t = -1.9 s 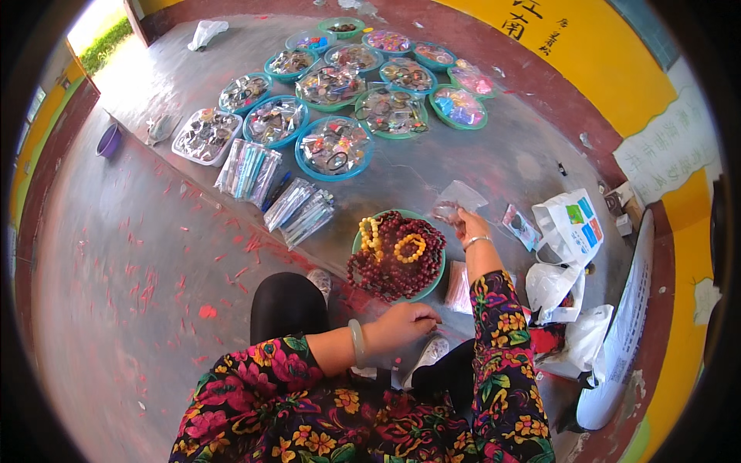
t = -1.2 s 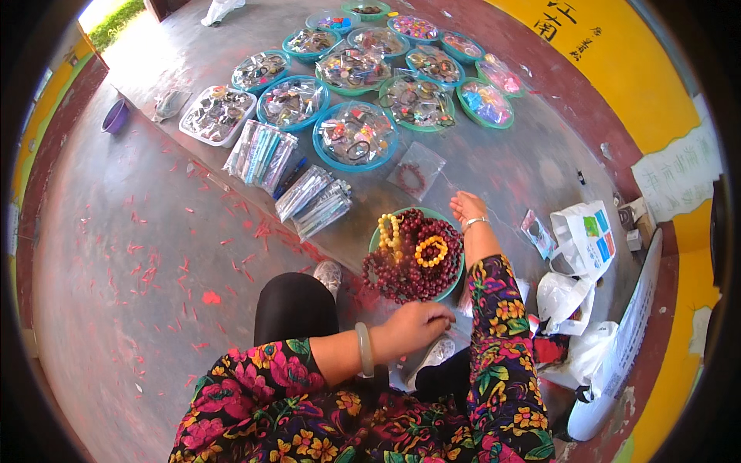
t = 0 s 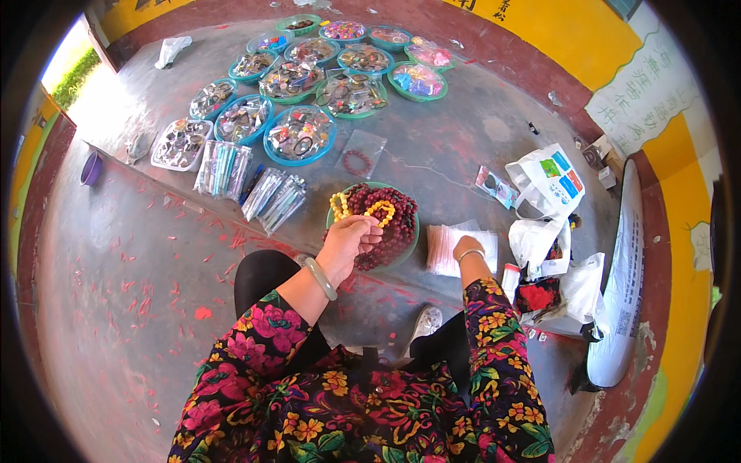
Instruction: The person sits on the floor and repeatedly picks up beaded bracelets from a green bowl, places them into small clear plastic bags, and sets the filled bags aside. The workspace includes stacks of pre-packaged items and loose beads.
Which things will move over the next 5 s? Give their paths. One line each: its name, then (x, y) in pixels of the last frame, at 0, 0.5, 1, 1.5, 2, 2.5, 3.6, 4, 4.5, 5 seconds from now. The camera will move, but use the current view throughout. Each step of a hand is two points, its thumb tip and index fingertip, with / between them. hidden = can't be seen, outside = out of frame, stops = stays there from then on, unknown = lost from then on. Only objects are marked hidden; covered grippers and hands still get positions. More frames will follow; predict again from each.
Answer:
orange bead bracelet: (380, 213) (380, 213) (380, 213) (380, 213) (380, 213) (381, 214) (397, 210) (381, 216) (388, 217) (382, 231)
small clear plastic bag: (465, 241) (465, 193) (375, 201) (359, 206) (363, 220) (322, 230) (361, 241) stops
left hand: (367, 222)/(375, 221) (381, 223)/(389, 225) (391, 225)/(396, 216) (377, 217)/(384, 214) (342, 204)/(346, 197) (326, 211)/(325, 204) (372, 226)/(367, 216) (375, 227)/(368, 219) (376, 224)/(373, 215) (374, 215)/(373, 218)
right hand: (460, 247)/(462, 246) (466, 209)/(462, 209) (395, 226)/(397, 226) (399, 217)/(404, 220) (395, 211)/(406, 213) (396, 223)/(388, 211) (407, 199)/(404, 195) (404, 199)/(398, 196) (409, 205)/(406, 200) (392, 219)/(393, 217)

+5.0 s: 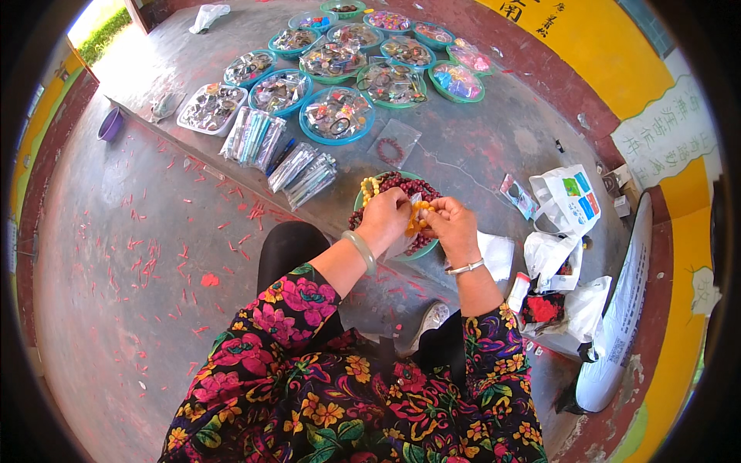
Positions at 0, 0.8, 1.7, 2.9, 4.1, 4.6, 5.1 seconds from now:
orange bead bracelet: (419, 219) (397, 231) (465, 182) (421, 167) stops
small clear plastic bag: (405, 229) (407, 216) (477, 163) (431, 158) stops
small clear plastic bag: hidden hidden hidden hidden (486, 252) (496, 209) (432, 194)
left hand: (407, 204)/(405, 206) (403, 188)/(404, 189) (365, 164)/(377, 167) (381, 180)/(390, 185) (378, 177)/(387, 181) (397, 193)/(403, 196) (422, 221)/(421, 218)
right hand: (426, 210)/(427, 208) (442, 208)/(441, 197) (480, 187)/(473, 184) (471, 185)/(469, 187) (486, 255)/(486, 259) (490, 223)/(488, 223) (428, 224)/(431, 221)

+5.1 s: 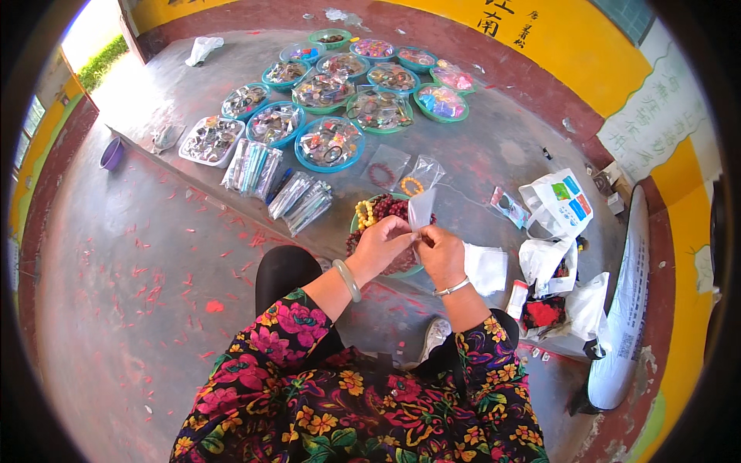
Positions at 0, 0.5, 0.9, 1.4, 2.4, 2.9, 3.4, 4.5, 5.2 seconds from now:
small clear plastic bag: (420, 210) (397, 213) (398, 216) (408, 227) (414, 236) (390, 212) (377, 204) (398, 252) (397, 253)
dark red bead bracelet: hidden hidden hidden hidden hidden hidden hidden (420, 224) (405, 243)
left hand: (413, 235)/(411, 234) (401, 229)/(404, 232) (405, 232)/(407, 237) (402, 234)/(401, 234) (394, 231)/(403, 226) (374, 200)/(370, 203) (358, 192)/(353, 200) (392, 227)/(388, 229) (403, 236)/(402, 238)
right hand: (419, 238)/(421, 235) (411, 236)/(411, 230) (415, 238)/(414, 238) (418, 238)/(421, 236) (437, 229)/(435, 221) (432, 218)/(433, 214) (407, 252)/(406, 247) (445, 231)/(443, 218) (421, 246)/(415, 234)

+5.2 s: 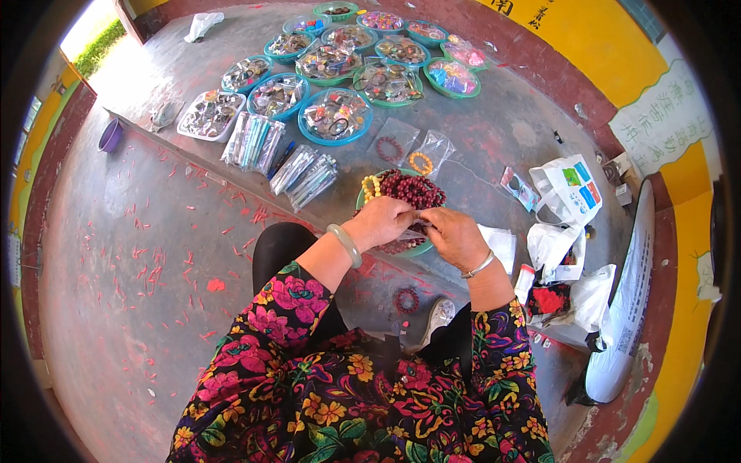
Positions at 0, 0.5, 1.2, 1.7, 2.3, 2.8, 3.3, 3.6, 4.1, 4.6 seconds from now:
small clear plastic bag: (408, 235) (416, 218) (494, 194) (462, 175) (454, 177) stops
dark red bead bracelet: (417, 225) (401, 228) (479, 208) (457, 188) (448, 184) stops
left hand: (412, 215)/(412, 217) (400, 188)/(410, 200) (389, 184)/(397, 187) (401, 200)/(407, 204) (409, 199)/(415, 204) (404, 208)/(408, 212) (410, 214)/(413, 217) (408, 214)/(410, 216) (411, 214)/(415, 215) (421, 223)/(422, 221)
right hand: (432, 227)/(426, 214) (433, 245)/(424, 211) (491, 208)/(489, 207) (475, 190)/(473, 188) (421, 307)/(421, 308) (416, 327)/(411, 319) (412, 323)/(411, 312) (406, 314)/(405, 310) (417, 314)/(417, 309) (411, 300)/(410, 301)

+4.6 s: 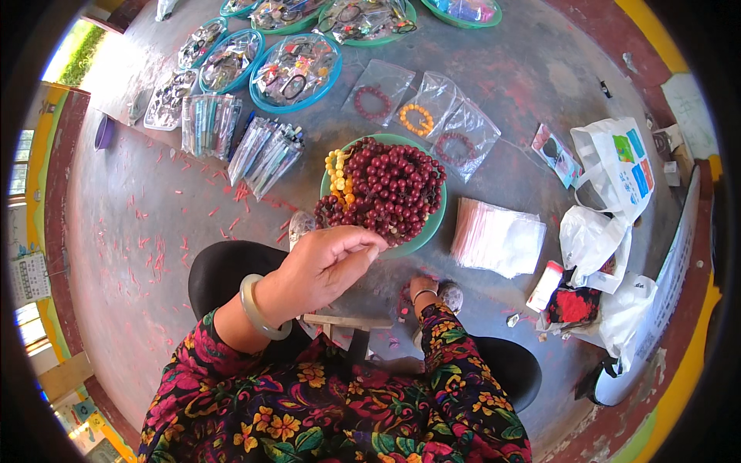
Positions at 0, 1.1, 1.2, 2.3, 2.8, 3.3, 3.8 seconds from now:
dark red bead bracelet: (413, 292) (501, 261) stops
left hand: (374, 255)/(380, 247) (309, 364)/(309, 357) (270, 399)/(273, 392) (245, 413)/(245, 395) (257, 408)/(265, 389) (296, 414)/(317, 404) (330, 421)/(323, 409)
right hand: (416, 280)/(416, 278) (480, 271)/(479, 277) (427, 351)/(429, 350) (407, 451)/(405, 440) outside/(408, 452) outside/(406, 461) outside/(407, 460)

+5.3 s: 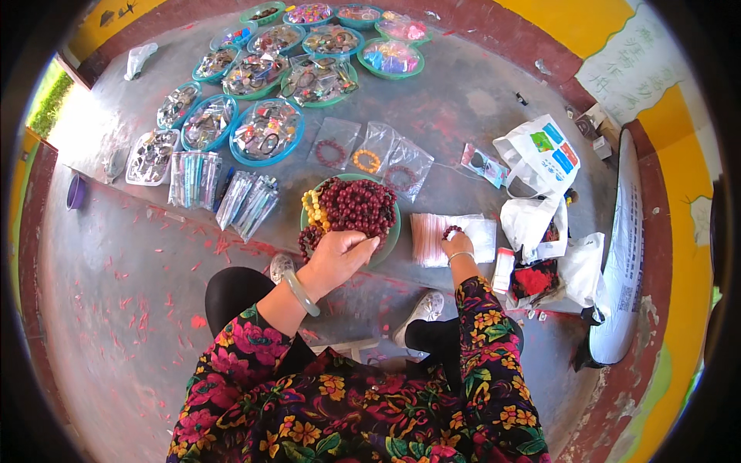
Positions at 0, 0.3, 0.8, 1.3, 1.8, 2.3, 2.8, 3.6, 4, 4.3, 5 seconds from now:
dark red bead bracelet: (453, 233) (457, 227) (483, 277) (452, 273) (468, 265) (477, 270) (455, 266) (450, 268) (478, 262) (482, 246) (374, 290)
small clear plastic bag: hidden hidden hidden hidden hidden hidden hidden (474, 232) (481, 231) (487, 199) (359, 221)
left hand: (377, 239)/(369, 257) (387, 239)/(375, 252) (387, 249)/(370, 257) (390, 251)/(372, 258) (391, 253)/(373, 260) (392, 259)/(376, 264) (394, 261)/(377, 265) (391, 263)/(376, 266) (390, 261)/(375, 264) (392, 258)/(378, 260) (363, 246)/(362, 249)
right hand: (443, 237)/(452, 238) (462, 236)/(464, 240) (476, 258)/(475, 257) (455, 260)/(456, 261) (471, 250)/(472, 248) (472, 246)/(478, 244) (460, 241)/(463, 242) (457, 247)/(461, 247) (486, 238)/(488, 242) (489, 222)/(490, 227) (362, 260)/(362, 257)

